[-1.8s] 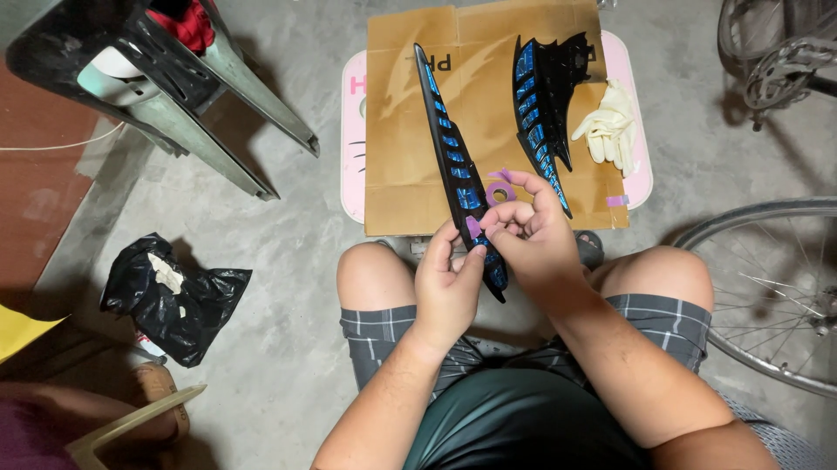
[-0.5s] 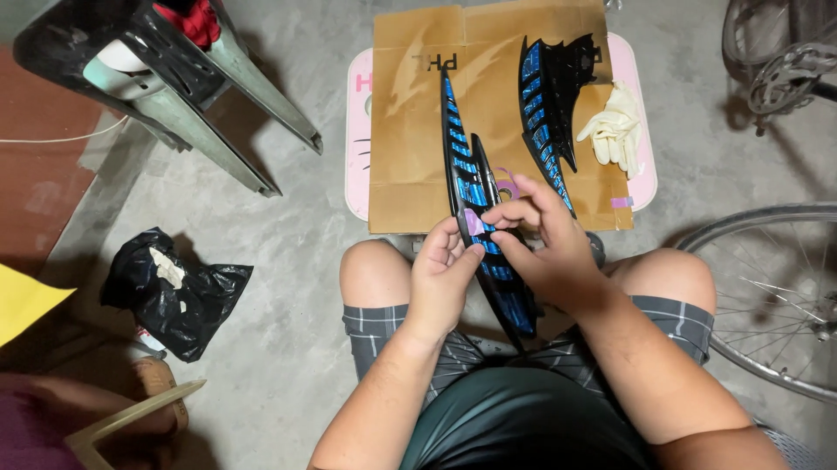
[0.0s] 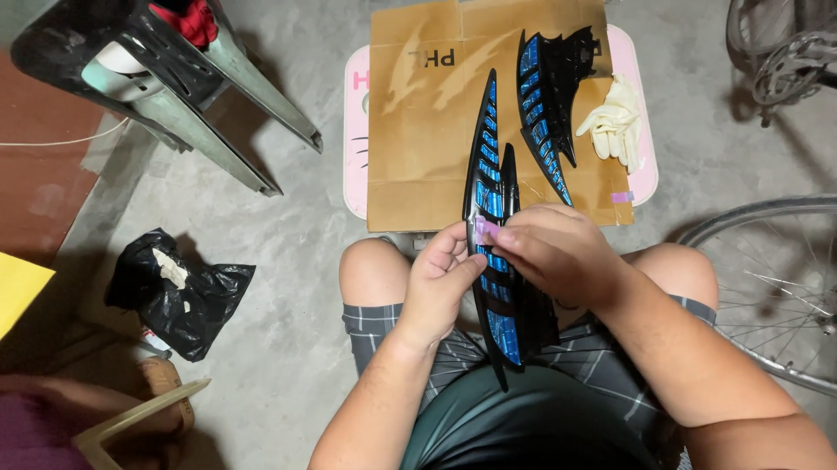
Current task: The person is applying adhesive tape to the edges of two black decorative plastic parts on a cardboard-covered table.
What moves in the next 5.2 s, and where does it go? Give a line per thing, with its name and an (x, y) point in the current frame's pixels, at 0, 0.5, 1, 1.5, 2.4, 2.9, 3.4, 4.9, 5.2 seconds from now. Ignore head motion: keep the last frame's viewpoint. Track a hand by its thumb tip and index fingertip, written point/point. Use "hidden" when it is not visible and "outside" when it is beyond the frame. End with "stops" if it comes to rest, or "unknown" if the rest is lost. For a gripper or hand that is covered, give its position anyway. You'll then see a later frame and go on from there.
black wing-shaped plastic part with blue stripes: (496, 235) (500, 238) (503, 244) (502, 239) (507, 237) (505, 240) (509, 242) (518, 241) (517, 243)
small piece of purple tape: (484, 231) (489, 234) (490, 233) (492, 236) (496, 234) (494, 241) (495, 243) (506, 247) (504, 251)
left hand: (483, 257)/(486, 220) (490, 264)/(495, 224) (491, 265)/(498, 228) (493, 264)/(498, 228) (494, 267)/(503, 230) (491, 267)/(500, 228) (493, 270)/(505, 236) (502, 279)/(514, 243) (501, 275)/(512, 237)
right hand: (499, 247)/(495, 234) (498, 245)/(502, 226) (500, 245)/(506, 219) (506, 253)/(514, 225) (503, 250)/(498, 229) (519, 262)/(497, 252) (522, 267)/(496, 253) (534, 260)/(520, 249) (546, 267)/(554, 229)

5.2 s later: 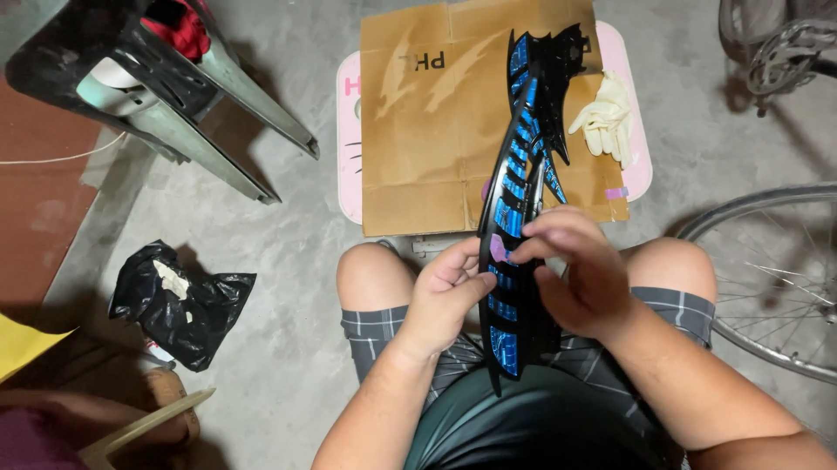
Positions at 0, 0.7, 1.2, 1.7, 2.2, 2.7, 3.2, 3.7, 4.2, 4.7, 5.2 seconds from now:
black wing-shaped plastic part with blue stripes: (510, 240) (513, 222) (504, 197) (497, 194) (493, 193) (491, 191) (492, 197) (507, 208) (506, 209) (512, 207) (515, 212)
small piece of purple tape: (497, 248) (508, 226) (495, 205) (485, 196) (477, 195) (479, 194) (477, 197) (499, 209) (501, 211) (507, 210) (510, 214)
small piece of purple tape: hidden (544, 164) (552, 139) (542, 136) (549, 136) (490, 227) (502, 228) hidden hidden hidden hidden
left hand: (495, 273)/(505, 234) (516, 283)/(504, 216) (505, 279)/(501, 220) (499, 279)/(490, 218) (487, 266)/(482, 218) (489, 260)/(486, 213) (476, 261)/(478, 216) (476, 274)/(493, 233) (477, 276)/(496, 235) (480, 280)/(501, 240) (484, 278)/(504, 237)
right hand: (538, 263)/(545, 225) (519, 228)/(549, 165) (519, 203)/(557, 143) (511, 199)/(549, 139) (521, 190)/(555, 140) (499, 217)/(498, 220) (509, 217)/(506, 221) (495, 234)/(494, 235) (491, 232)/(496, 232) (494, 234)/(496, 222) (504, 239)/(503, 234)

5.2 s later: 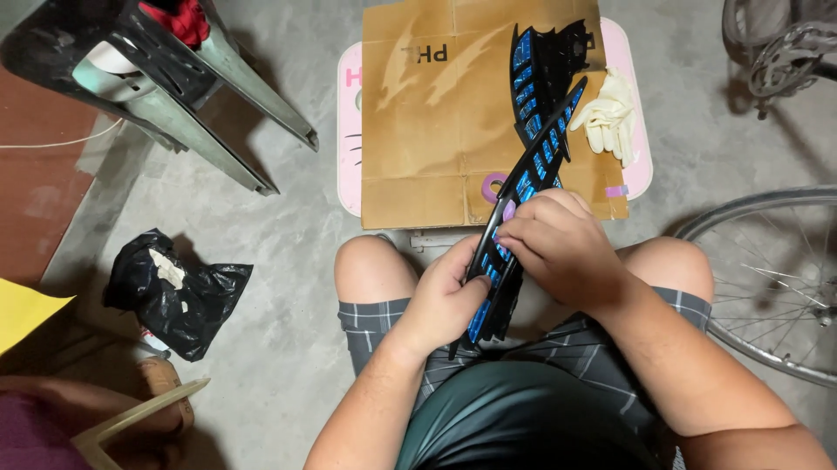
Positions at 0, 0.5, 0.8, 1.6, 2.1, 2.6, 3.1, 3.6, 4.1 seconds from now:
black wing-shaped plastic part with blue stripes: (514, 209) (508, 215) (506, 215) (508, 199) stops
small piece of purple tape: (509, 210) hidden hidden (497, 203) (492, 203) (494, 201) stops
right hand: (502, 235)/(502, 230) (496, 240)/(509, 239) (490, 240)/(502, 234) (503, 234)/(510, 230) (504, 227)/(506, 239) (498, 227)/(503, 240) (513, 229)/(511, 238) stops

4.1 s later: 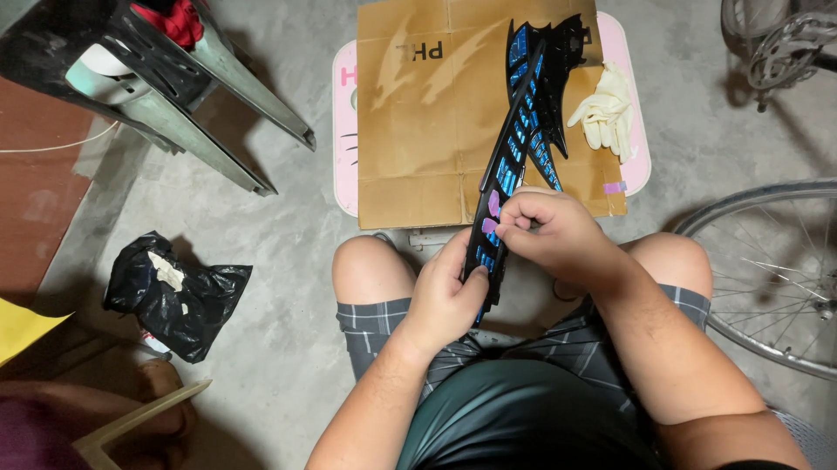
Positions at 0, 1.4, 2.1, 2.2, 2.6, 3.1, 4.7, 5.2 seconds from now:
black wing-shaped plastic part with blue stripes: (502, 195) (503, 195) (503, 199) (502, 199) (504, 197) (502, 200) (440, 186) (435, 181)
small piece of purple tape: (494, 204) (494, 205) (491, 204) (490, 204) (497, 206) (488, 204) (416, 182) (409, 181)
small piece of purple tape: (489, 226) (488, 227) (486, 226) (485, 227) (489, 228) (485, 225) (422, 200) (415, 199)
left hand: (478, 266)/(490, 230) (482, 270)/(493, 233) (479, 269)/(490, 232) (478, 269)/(489, 232) (480, 268)/(492, 231) (476, 265)/(486, 223) (434, 234)/(425, 201) (427, 230)/(418, 200)
right hand: (506, 228)/(513, 238) (497, 222)/(505, 235) (499, 224)/(518, 225) stops

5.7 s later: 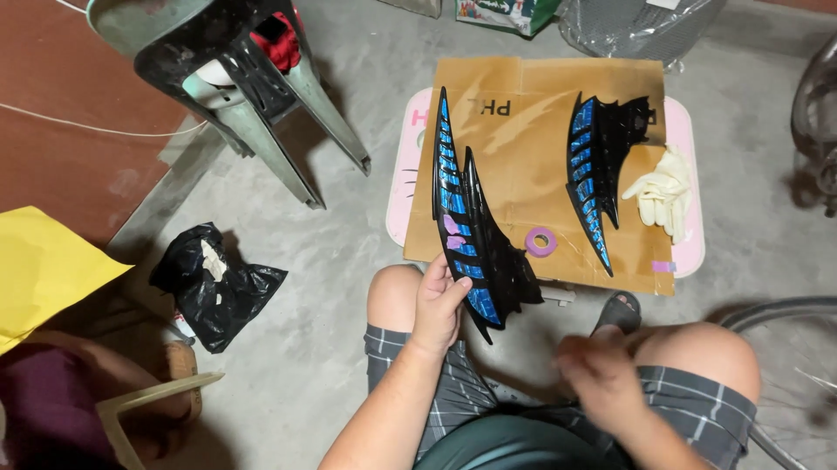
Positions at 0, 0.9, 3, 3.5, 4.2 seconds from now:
black wing-shaped plastic part with blue stripes: (475, 228) (439, 204) (471, 158) (526, 162) (530, 166)
small piece of purple tape: (450, 225) (416, 214) (440, 186) (474, 161) (481, 158)
small piece of purple tape: (455, 242) (433, 227) (459, 193) (483, 173) (485, 172)
left hand: (470, 278)/(463, 248) (479, 261)/(444, 225) (510, 202)/(457, 170) (522, 214)/(506, 156) (515, 217)/(510, 155)
right hand: (560, 361)/(558, 373) (536, 402)/(548, 407) unknown

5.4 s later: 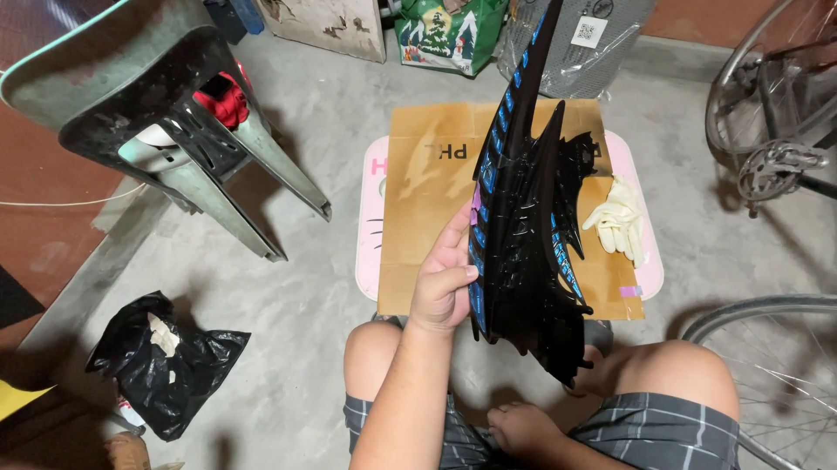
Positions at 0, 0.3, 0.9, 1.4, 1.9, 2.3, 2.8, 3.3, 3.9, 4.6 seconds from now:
black wing-shaped plastic part with blue stripes: (517, 215) (517, 216) (517, 214) (519, 210) (514, 207) (512, 207) (514, 202) (514, 202) (513, 196) (514, 193)
small piece of purple tape: (477, 198) (476, 199) (479, 197) (487, 192) (485, 190) (484, 190) (492, 191) stops
small piece of purple tape: (473, 215) (474, 214) (476, 212) (482, 212) (481, 209) (480, 207) (486, 210) stops
left hand: (478, 270)/(476, 202) (477, 270)/(474, 203) (478, 267)/(475, 202) (488, 263)/(474, 200) (486, 257)/(469, 199) stops

